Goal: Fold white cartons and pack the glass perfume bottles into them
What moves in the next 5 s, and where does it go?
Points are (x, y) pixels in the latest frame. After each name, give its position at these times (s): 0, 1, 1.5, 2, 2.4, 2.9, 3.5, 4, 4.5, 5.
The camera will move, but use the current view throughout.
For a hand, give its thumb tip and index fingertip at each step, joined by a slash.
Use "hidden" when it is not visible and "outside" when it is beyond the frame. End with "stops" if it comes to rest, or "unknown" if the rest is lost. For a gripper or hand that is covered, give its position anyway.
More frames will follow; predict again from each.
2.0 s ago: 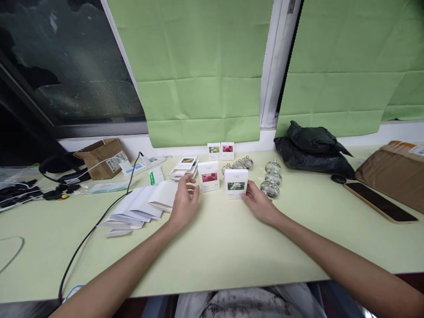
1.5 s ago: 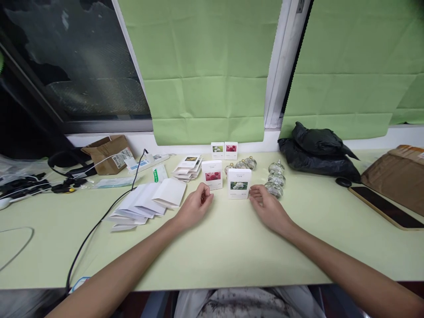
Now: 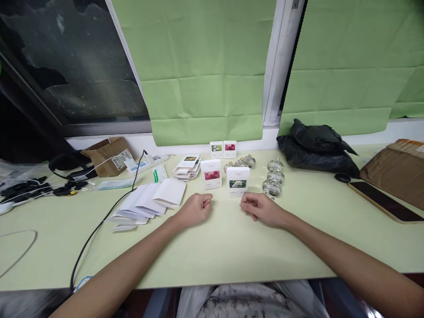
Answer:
white box with red flower picture: (211, 174) (211, 174) (211, 174) (208, 175) (194, 178) stops
white box with green flower picture: (238, 182) (238, 182) (238, 182) (230, 181) (215, 177) stops
left hand: (207, 207)/(201, 206) (219, 206)/(214, 212) (206, 185)/(196, 182) (206, 182)/(202, 176) (192, 185)/(191, 176) (195, 187)/(186, 171) (215, 205)/(218, 199) (223, 217)/(230, 206) (224, 216)/(230, 206) (221, 210)/(226, 207)
right hand: (241, 205)/(245, 211) (240, 212)/(243, 216) (248, 194)/(256, 187) (235, 190)/(235, 186) (222, 184)/(220, 178) (218, 184)/(218, 179) (238, 204)/(236, 208) (241, 218)/(231, 203) (241, 217)/(231, 203) (239, 189)/(236, 180)

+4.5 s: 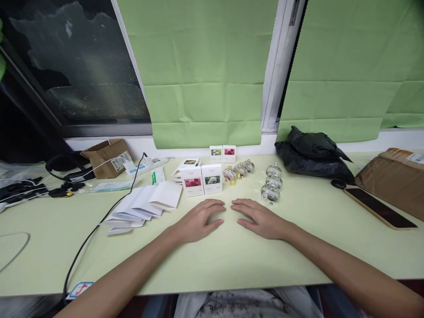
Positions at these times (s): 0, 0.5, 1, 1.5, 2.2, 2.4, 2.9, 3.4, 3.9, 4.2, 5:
pinkish glass perfume bottle: (230, 174) (230, 174) (229, 174) (231, 172) (228, 202) (228, 202) (228, 203) (235, 184) (236, 174) stops
left hand: (222, 221)/(229, 211) (220, 215)/(225, 212) (219, 214)/(224, 212) (219, 213)/(223, 210) (225, 209)/(224, 202) (224, 208)/(223, 202) (219, 212)/(220, 205) (218, 209)/(219, 206) (216, 214)/(218, 213) (169, 193)/(167, 196) (164, 186)/(152, 181)
right hand: (239, 222)/(230, 208) (237, 194)/(235, 185) (230, 174)/(232, 170) (236, 172)/(235, 167) (235, 202)/(229, 196) (234, 203)/(229, 196) (239, 195)/(233, 196) (238, 187)/(238, 181) (240, 177)/(240, 173) (239, 179)/(239, 174) (245, 201)/(244, 193)

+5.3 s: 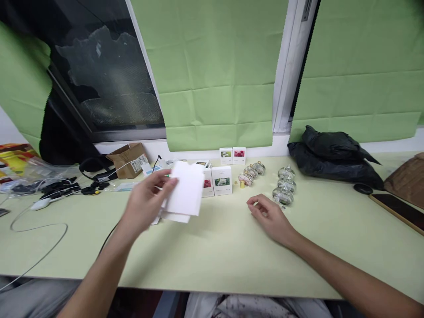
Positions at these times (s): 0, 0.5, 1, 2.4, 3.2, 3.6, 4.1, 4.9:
plain white carton: (184, 190) (240, 206) (237, 203) (239, 206) (246, 210) (243, 208) (240, 204) (243, 203)
left hand: (178, 181)/(174, 176) (232, 201)/(232, 189) (233, 203)/(229, 190) (236, 212)/(233, 198) (241, 215)/(237, 199) (239, 214)/(234, 197) (237, 210)/(234, 197) (237, 223)/(233, 192)
right hand: (251, 206)/(249, 206) (249, 211)/(250, 208) (250, 208)/(246, 203) (250, 211)/(250, 207) (249, 211)/(258, 211) (252, 210)/(250, 205) (252, 209)/(245, 199) (251, 213)/(247, 203)

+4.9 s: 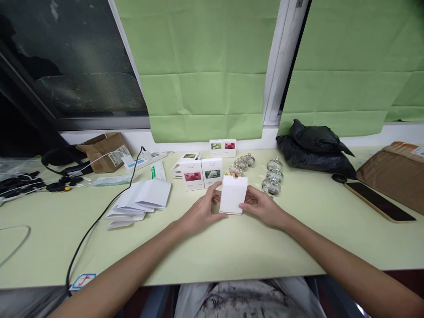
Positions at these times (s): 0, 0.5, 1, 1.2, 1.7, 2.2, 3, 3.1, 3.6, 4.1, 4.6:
plain white carton: (233, 195) (234, 189) (235, 187) (234, 186) (238, 187) (235, 190) (237, 189) (235, 187) (231, 192) (228, 197) (228, 197)
left hand: (227, 215)/(223, 184) (228, 206)/(224, 184) (228, 206)/(224, 187) (228, 205)/(223, 188) (230, 205)/(225, 183) (228, 203)/(229, 189) (227, 199)/(224, 183) (226, 198)/(225, 186) (228, 206)/(225, 191) stops
right hand: (240, 204)/(236, 195) (245, 192)/(238, 182) (249, 186)/(245, 182) (246, 191)/(241, 177) (242, 200)/(239, 177) (238, 201)/(238, 180) (246, 192)/(246, 176) (248, 189)/(249, 176) (242, 196)/(240, 182) (238, 207)/(232, 191) (236, 207)/(231, 196)

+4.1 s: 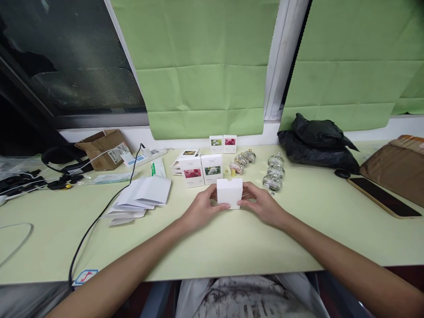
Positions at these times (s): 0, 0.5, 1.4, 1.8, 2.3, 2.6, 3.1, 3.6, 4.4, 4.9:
plain white carton: (229, 193) (229, 193) (217, 181) (213, 179) (213, 178) (213, 178) (215, 189) (216, 202) (220, 212) (220, 212)
plain white carton: (154, 190) (154, 190) (154, 190) (154, 190) (154, 190) (154, 190) (154, 190) (154, 190) (161, 186) (149, 174)
left hand: (230, 205)/(227, 188) (230, 205)/(227, 188) (212, 190)/(207, 180) (208, 187)/(204, 181) (208, 189)/(203, 181) (209, 188)/(203, 180) (210, 192)/(207, 193) (212, 198)/(202, 210) (167, 191)/(155, 186) (150, 174)/(137, 159)
right hand: (239, 203)/(233, 187) (238, 203)/(232, 192) (226, 187)/(223, 182) (223, 186)/(221, 181) (222, 188)/(222, 179) (225, 186)/(223, 182) (226, 192)/(227, 192) (224, 197)/(229, 201) (237, 199)/(239, 205) (240, 197)/(241, 203)

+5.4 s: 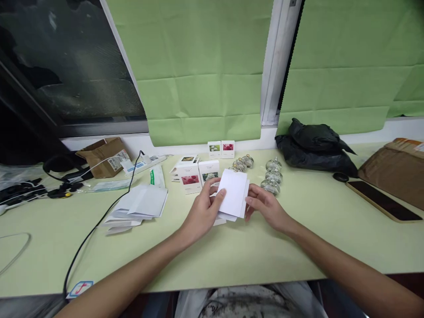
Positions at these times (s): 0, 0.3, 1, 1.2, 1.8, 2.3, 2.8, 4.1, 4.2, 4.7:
left hand: (225, 190)/(222, 179) (234, 213)/(226, 176) (227, 199)/(219, 182) (223, 194)/(221, 182) (228, 205)/(231, 191) (226, 197)/(226, 188) (226, 198)/(224, 188) (230, 207)/(222, 181) (231, 208)/(223, 182) (229, 203)/(223, 179)
right hand: (245, 198)/(238, 194) (247, 195)/(239, 189) (248, 196)/(239, 187) (251, 191)/(242, 186) (246, 197)/(249, 196) (248, 192)/(246, 189) (246, 199)/(246, 174) (243, 205)/(241, 187) (242, 206)/(241, 190) (244, 204)/(240, 184)

